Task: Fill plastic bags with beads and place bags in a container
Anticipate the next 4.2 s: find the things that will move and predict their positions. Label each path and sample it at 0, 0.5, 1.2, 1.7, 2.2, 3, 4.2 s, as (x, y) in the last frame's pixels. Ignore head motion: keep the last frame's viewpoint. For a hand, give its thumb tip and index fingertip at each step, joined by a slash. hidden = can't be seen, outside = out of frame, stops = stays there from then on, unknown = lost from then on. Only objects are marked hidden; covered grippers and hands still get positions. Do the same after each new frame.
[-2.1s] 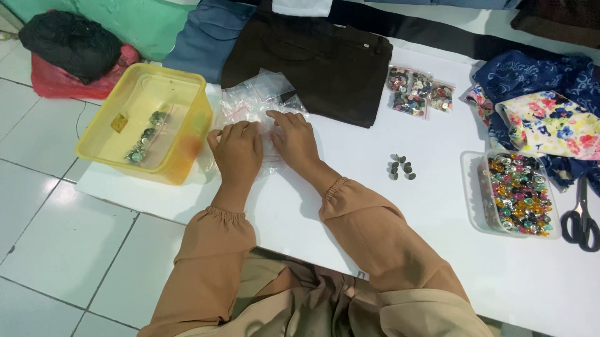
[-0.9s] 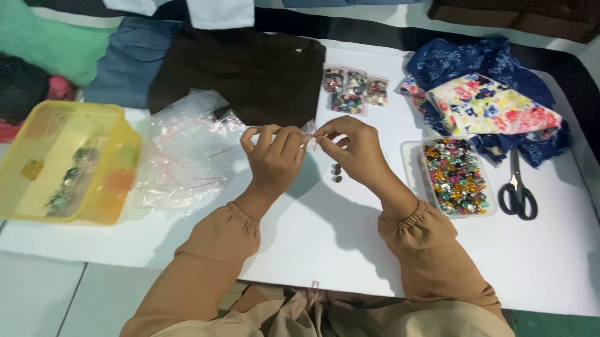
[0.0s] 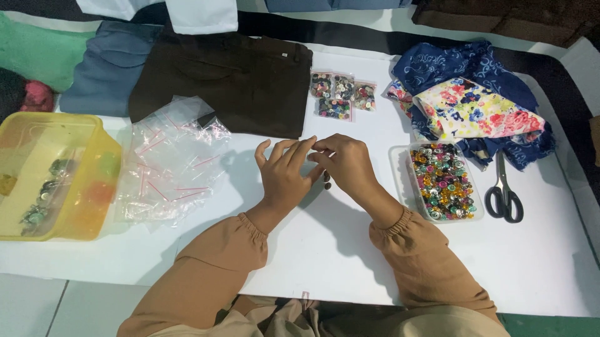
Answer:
dark round beads: (331, 165) (331, 165) (329, 164) (331, 144) (318, 146) hidden hidden
left hand: (326, 163)/(315, 139) (312, 156)/(306, 136) (314, 158)/(307, 135) (315, 159)/(307, 136) stops
right hand: (315, 155)/(315, 147) (326, 142)/(326, 138) (334, 166)/(327, 157) (337, 146)/(328, 137) (321, 149)/(314, 140) (342, 171)/(340, 169) (349, 181)/(342, 172)

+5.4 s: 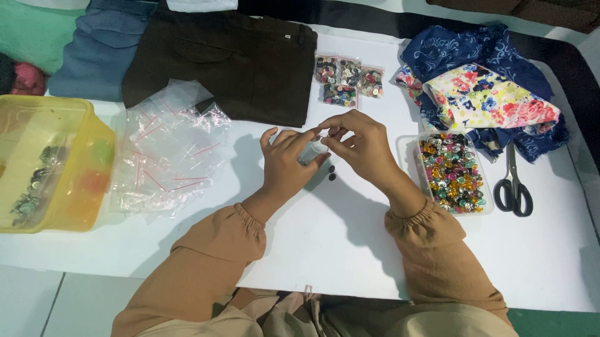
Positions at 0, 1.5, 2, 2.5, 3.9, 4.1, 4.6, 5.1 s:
small clear zip bag: (313, 150) (315, 150) (311, 148) (317, 151) (30, 165) (37, 150) (60, 161) hidden
dark round beads: (332, 173) (322, 137) hidden hidden hidden hidden hidden hidden
left hand: (323, 154)/(317, 133) (325, 156)/(320, 131) (319, 151)/(317, 124) (313, 139)/(308, 133) (9, 162)/(10, 163) outside/(7, 150) (41, 171)/(39, 170) (32, 141)/(35, 142)
right hand: (325, 139)/(320, 125) (322, 138)/(322, 132) (322, 149)/(321, 142) (325, 134)/(323, 125) (45, 149)/(40, 153) (58, 118)/(56, 123) (70, 145)/(84, 148) (69, 121)/(75, 125)

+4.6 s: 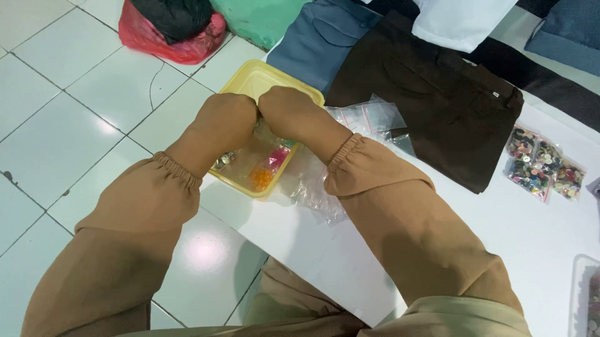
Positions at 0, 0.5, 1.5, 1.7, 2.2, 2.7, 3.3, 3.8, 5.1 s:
orange bead: hidden hidden hidden hidden hidden hidden hidden (582, 299) (515, 249)
orange bead: hidden hidden hidden hidden hidden hidden hidden outside (514, 246)
left hand: (243, 129)/(242, 128) (269, 112)/(269, 112) outside outside outside outside outside (568, 297)/(577, 295) (513, 248)/(539, 234)
right hand: (270, 117)/(278, 123) (304, 107)/(303, 110) outside outside outside outside outside outside (541, 265)/(546, 255)

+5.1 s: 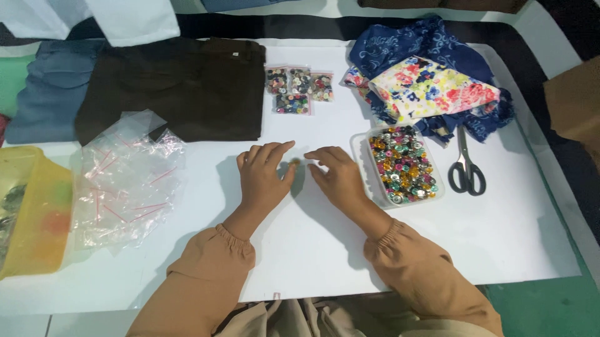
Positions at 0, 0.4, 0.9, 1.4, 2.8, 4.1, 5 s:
left hand: (291, 165)/(292, 145) (378, 178)/(381, 168) (405, 175)/(408, 166) (409, 176)/(410, 167) (287, 172)/(287, 169) (377, 179)/(382, 170) (388, 173)/(390, 165)
right hand: (313, 165)/(306, 156) (421, 163)/(416, 156) (416, 174)/(418, 166) (417, 171)/(421, 164) (302, 169)/(299, 162) (430, 168)/(428, 158) (413, 173)/(416, 166)

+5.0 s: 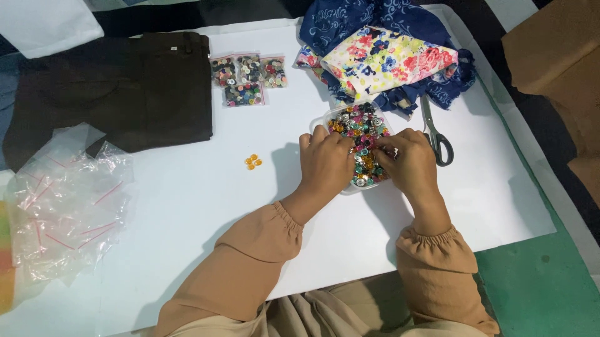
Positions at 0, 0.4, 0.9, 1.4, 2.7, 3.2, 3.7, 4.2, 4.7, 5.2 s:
orange bead: hidden hidden (301, 155) (247, 169) (251, 173) (251, 173) (251, 173) (251, 173) (251, 173) hidden
left hand: (349, 155)/(351, 146) (349, 153)/(353, 147) (299, 161)/(306, 147) (243, 177)/(243, 160) (353, 173)/(351, 167) (351, 169)/(348, 165) (347, 160)/(347, 157) (252, 177)/(251, 174) (248, 182)/(249, 181) (239, 179)/(240, 179)
right hand: (377, 152)/(379, 143) (379, 152)/(377, 144) (364, 142)/(362, 136) (266, 168)/(264, 166) (372, 160)/(369, 153) (369, 163)/(367, 152) (365, 158)/(368, 150) (301, 166)/(301, 166) (272, 172)/(272, 169) (268, 172)/(262, 168)

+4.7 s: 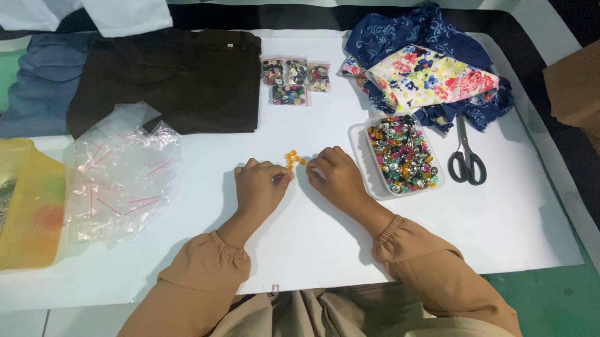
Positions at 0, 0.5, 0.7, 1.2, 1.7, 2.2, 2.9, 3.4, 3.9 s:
small clear zip bag: hidden hidden hidden hidden (118, 195) (111, 204) (212, 149) (234, 155) (253, 163)
left hand: (287, 176)/(287, 175) (280, 172)/(280, 172) (264, 167)/(264, 164) (107, 210)/(94, 179) (118, 204)/(88, 175) (119, 196)/(93, 183) (199, 145)/(198, 137) (233, 149)/(227, 154) (245, 161)/(249, 169)
right hand: (311, 169)/(311, 167) (308, 168)/(305, 163) (270, 184)/(266, 182) (145, 206)/(131, 200) (131, 184)/(126, 179) (117, 195)/(107, 192) (235, 177)/(231, 166) (252, 163)/(245, 151) (257, 164)/(254, 162)

